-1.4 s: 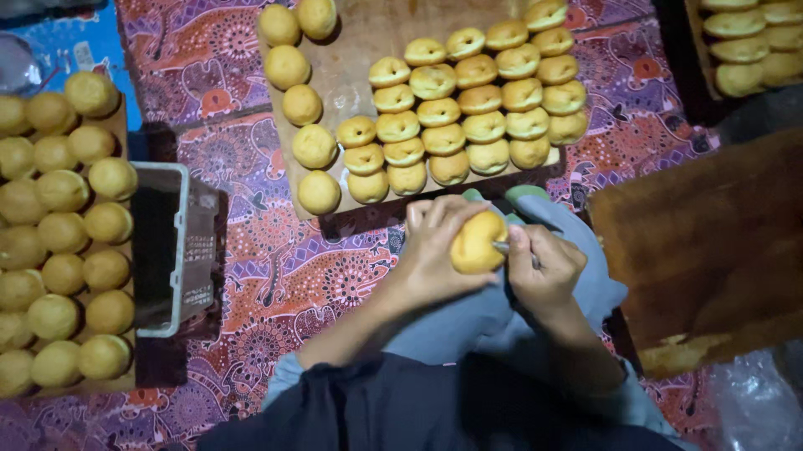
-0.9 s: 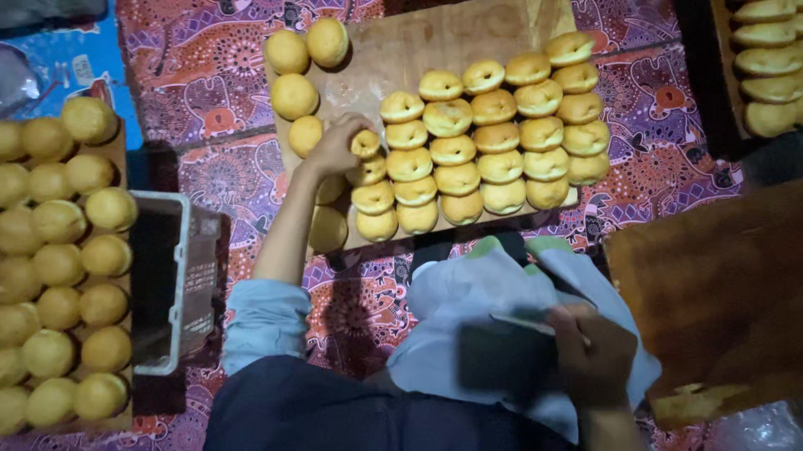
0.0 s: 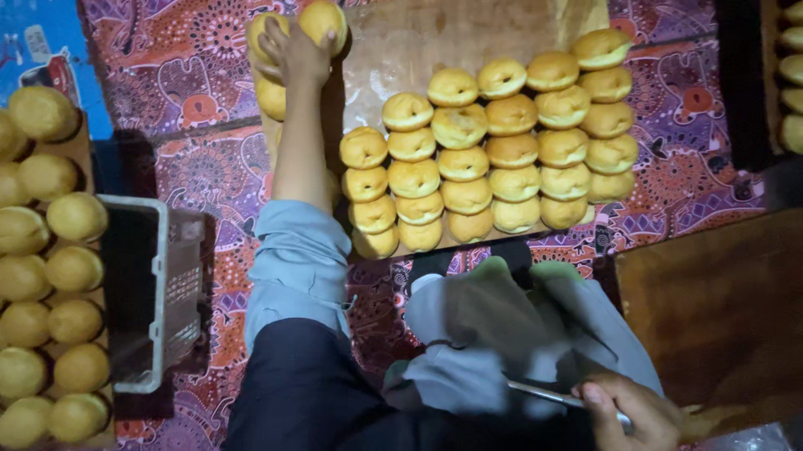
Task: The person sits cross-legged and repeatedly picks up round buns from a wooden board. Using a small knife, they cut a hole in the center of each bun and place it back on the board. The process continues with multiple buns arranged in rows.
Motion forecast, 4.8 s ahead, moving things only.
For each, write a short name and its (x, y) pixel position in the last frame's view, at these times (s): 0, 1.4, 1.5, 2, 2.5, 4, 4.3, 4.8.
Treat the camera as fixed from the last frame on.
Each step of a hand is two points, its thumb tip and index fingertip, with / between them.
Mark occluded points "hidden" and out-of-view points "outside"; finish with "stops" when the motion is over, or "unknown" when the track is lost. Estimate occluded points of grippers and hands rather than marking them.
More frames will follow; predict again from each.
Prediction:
small metal knife: (565, 400) (552, 412) (560, 419) (568, 423) (570, 423) (542, 387) (512, 385) (531, 404)
round golden bun: (321, 26) (517, 407) (530, 420) (542, 430) (532, 437) (491, 430) (463, 417) (380, 329)
left hand: (331, 35)/(291, 16) (506, 374)/(504, 324) (525, 388)/(523, 339) (541, 394)/(537, 350) (544, 403)/(540, 359) (499, 397)/(485, 331) (492, 425)/(465, 343) (400, 341)/(380, 268)
right hand: (591, 381)/(587, 384) (560, 410)/(570, 415) (564, 410)/(571, 414) (569, 400)/(570, 411) (573, 400)/(569, 403) (548, 365)/(537, 361) (518, 361)/(518, 367) (553, 395)/(562, 392)

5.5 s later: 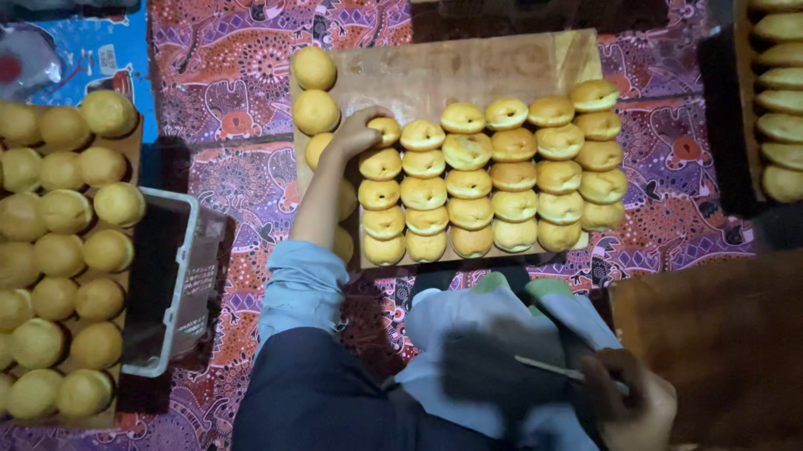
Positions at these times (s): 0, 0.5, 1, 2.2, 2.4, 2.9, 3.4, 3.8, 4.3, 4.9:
small metal knife: (567, 372) (556, 356) (545, 346) (483, 409) (492, 409) (504, 405) (507, 391) (494, 378) (480, 363) (476, 362)
round golden bun: (340, 244) (340, 244) (347, 239) (437, 397) (450, 406) (456, 414) (460, 393) (456, 383) (355, 249) (353, 236)
left hand: (381, 140)/(391, 118) (357, 151)/(346, 128) (361, 241)/(327, 231) (439, 384)/(444, 346) (459, 394)/(466, 359) (469, 393)/(473, 358) (467, 368)/(472, 336) (484, 425)/(452, 335) (363, 269)/(358, 224) (356, 258)/(353, 218)
right hand: (591, 362)/(594, 363) (581, 344)/(580, 349) (575, 335)/(559, 336) (480, 398)/(487, 409) (483, 392)/(489, 405) (481, 388)/(487, 402) (486, 371)/(490, 385) (497, 348)/(497, 362) (493, 340)/(492, 348) (484, 343)/(486, 353)

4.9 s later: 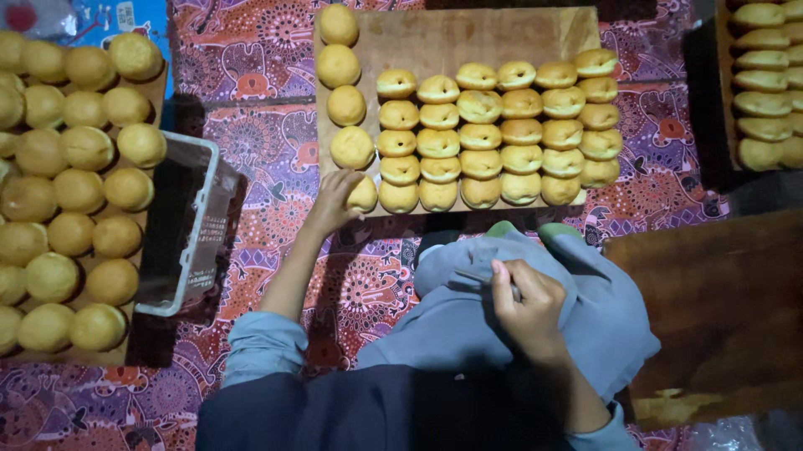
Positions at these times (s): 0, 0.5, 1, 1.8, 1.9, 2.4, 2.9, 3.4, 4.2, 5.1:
small metal knife: (489, 281) (489, 291) (503, 290) (579, 337) (610, 358) outside outside hidden hidden (567, 215)
round golden bun: (353, 148) (351, 154) (368, 192) (553, 331) (580, 337) outside outside outside (657, 372) (367, 161)
left hand: (360, 216)/(360, 175) (357, 163)/(326, 150) (343, 189)/(352, 174) (547, 314)/(551, 279) (566, 317)/(571, 283) outside/(718, 443) outside outside (614, 320)/(617, 294) (359, 184)/(378, 154)
right hand: (498, 262)/(499, 273) (495, 271)/(497, 281) (502, 276)/(505, 280) (577, 324)/(578, 331) (615, 342)/(613, 349) outside outside outside (654, 347)/(661, 349) (583, 185)/(581, 195)

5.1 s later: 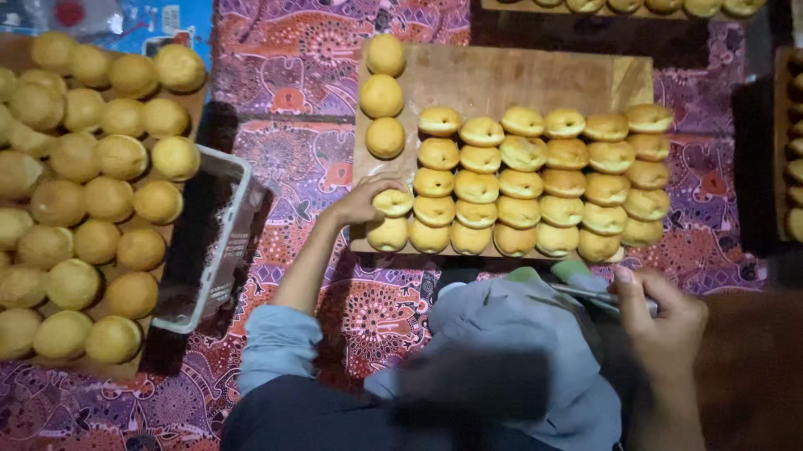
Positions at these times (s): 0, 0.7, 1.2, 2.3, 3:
small metal knife: (602, 298) (562, 286) (508, 258) (530, 310) hidden
round golden bun: (385, 138) (381, 132) (438, 229) (503, 321) (495, 312)
left hand: (380, 218)/(402, 189) (388, 140)/(360, 128) (414, 214)/(419, 192) (486, 273)/(494, 254) (478, 269)/(482, 248)
right hand: (624, 270)/(619, 279) (574, 263)/(575, 268) (516, 260)/(521, 254) (536, 293)/(537, 304) (516, 267)/(520, 281)

